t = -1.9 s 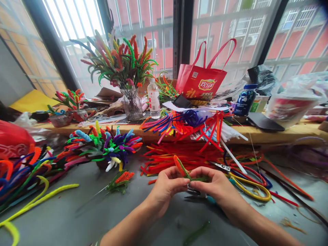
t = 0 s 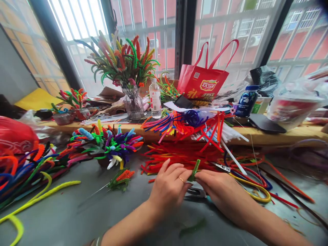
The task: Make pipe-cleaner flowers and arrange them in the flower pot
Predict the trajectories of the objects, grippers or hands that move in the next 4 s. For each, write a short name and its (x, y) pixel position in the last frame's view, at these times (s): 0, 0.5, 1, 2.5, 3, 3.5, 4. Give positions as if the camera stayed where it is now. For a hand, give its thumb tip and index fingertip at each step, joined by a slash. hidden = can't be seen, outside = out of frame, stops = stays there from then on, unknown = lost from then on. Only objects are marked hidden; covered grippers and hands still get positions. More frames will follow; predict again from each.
orange pipe-cleaner flower with green leaf and wire stem: (193, 175) (192, 178) (198, 184) (204, 218) (188, 178) (197, 204) (180, 173)
left hand: (191, 184)/(196, 173) (192, 187)/(198, 184) (198, 191)/(202, 194) (201, 225)/(206, 229) (188, 180)/(188, 180) (191, 209)/(201, 213) (181, 192)/(196, 196)
right hand: (203, 181)/(200, 192) (203, 184)/(203, 194) (224, 151)/(213, 152) (204, 203)/(211, 217) (198, 185)/(197, 197) (200, 195)/(204, 206) (194, 194)/(194, 210)

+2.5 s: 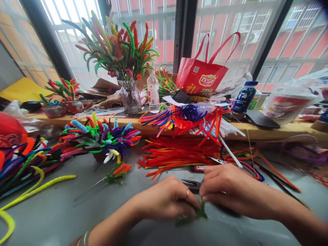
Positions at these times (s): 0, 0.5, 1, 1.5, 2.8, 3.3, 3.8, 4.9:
orange pipe-cleaner flower with green leaf and wire stem: (201, 208) (186, 171) (194, 195) (179, 166) (181, 160) (178, 154) (164, 147) (169, 154)
left hand: (199, 215)/(203, 218) (186, 173)/(186, 173) (189, 200)/(198, 204) (179, 184)/(194, 187) (189, 171)/(191, 172) (190, 169)/(193, 169) (170, 150)/(173, 152) (177, 163)/(178, 159)
right hand: (202, 194)/(208, 206) (196, 177)/(195, 189) (197, 187)/(201, 197) (193, 186)/(192, 201) (188, 180)/(189, 190) (187, 175)/(186, 182) (198, 214)/(194, 210) outside

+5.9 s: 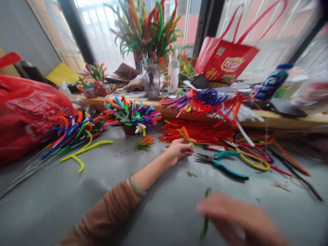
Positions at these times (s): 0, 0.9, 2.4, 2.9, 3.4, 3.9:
orange pipe-cleaner flower with green leaf and wire stem: (186, 136) (200, 138) (192, 137) (195, 140) (192, 139) (189, 138)
green pipe-cleaner leaf: hidden (207, 141) (200, 144) (202, 148) (200, 140) (195, 139)
left hand: (196, 144)/(196, 142) (208, 146)/(208, 143) (202, 137)/(203, 138) (206, 141)/(206, 142) (203, 140)/(202, 138) (202, 138)/(201, 140)

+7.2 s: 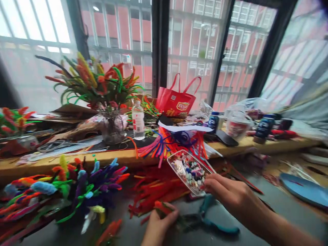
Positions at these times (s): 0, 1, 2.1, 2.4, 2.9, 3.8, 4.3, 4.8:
orange pipe-cleaner flower with green leaf and wire stem: (162, 208) (168, 212) (161, 208) (164, 206) (172, 220) outside (181, 218) (178, 214)
green pipe-cleaner leaf: hidden (174, 213) (164, 206) (168, 202) hidden hidden hidden hidden
left hand: (178, 209)/(173, 212) (184, 213)/(178, 212) (174, 208)/(170, 212) (168, 203)/(163, 200) (186, 222)/(187, 216) outside (183, 219)/(178, 219) (179, 215)/(178, 215)

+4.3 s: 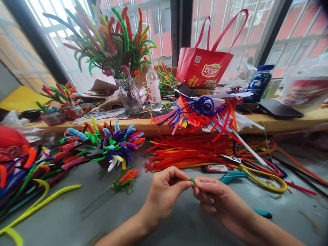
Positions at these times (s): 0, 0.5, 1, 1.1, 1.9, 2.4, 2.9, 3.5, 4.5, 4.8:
orange pipe-cleaner flower with green leaf and wire stem: (192, 181) (188, 178) (189, 187) (188, 188) (193, 192) (186, 178) (180, 166) (192, 160) (207, 183) (204, 159)
green pipe-cleaner leaf: hidden hidden hidden hidden hidden hidden (188, 161) (199, 156) (221, 202) (207, 164)
left hand: (194, 183)/(188, 182) (190, 179)/(190, 179) (192, 187)/(194, 192) (192, 191)/(195, 193) (195, 192)/(196, 198) (191, 194)/(192, 192) (176, 173)/(170, 153) (204, 164)/(196, 165) (223, 202)/(210, 199) (215, 173)/(217, 176)
right hand: (194, 184)/(200, 195) (192, 179)/(193, 192) (206, 192)/(191, 189) (205, 192)/(191, 191) (206, 196)/(195, 197) (194, 188)/(198, 198) (201, 176)/(202, 185) (211, 171)/(211, 180) (235, 219)/(225, 227) (216, 183)/(209, 178)

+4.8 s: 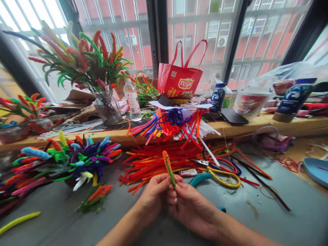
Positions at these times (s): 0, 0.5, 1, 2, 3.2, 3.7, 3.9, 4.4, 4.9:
orange pipe-cleaner flower with green leaf and wire stem: (168, 166) (169, 167) (164, 161) (177, 169) (179, 176) (172, 184) (174, 184) stops
green pipe-cleaner leaf: (170, 171) (172, 172) (171, 163) (182, 172) (185, 179) (182, 184) (180, 186) (183, 190) (185, 189)
left hand: (174, 179)/(180, 181) (177, 179)/(179, 179) (168, 171)/(166, 175) (180, 188)/(175, 182) (184, 185)/(186, 191) (181, 183)/(176, 185) (179, 182)/(175, 183) stops
right hand: (174, 188)/(172, 184) (177, 184)/(173, 185) (170, 183)/(171, 184) (188, 161)/(188, 162) (185, 165)/(182, 165) (180, 181)/(175, 184) (181, 179)/(176, 182) (177, 183)/(175, 181) (179, 177)/(178, 180)

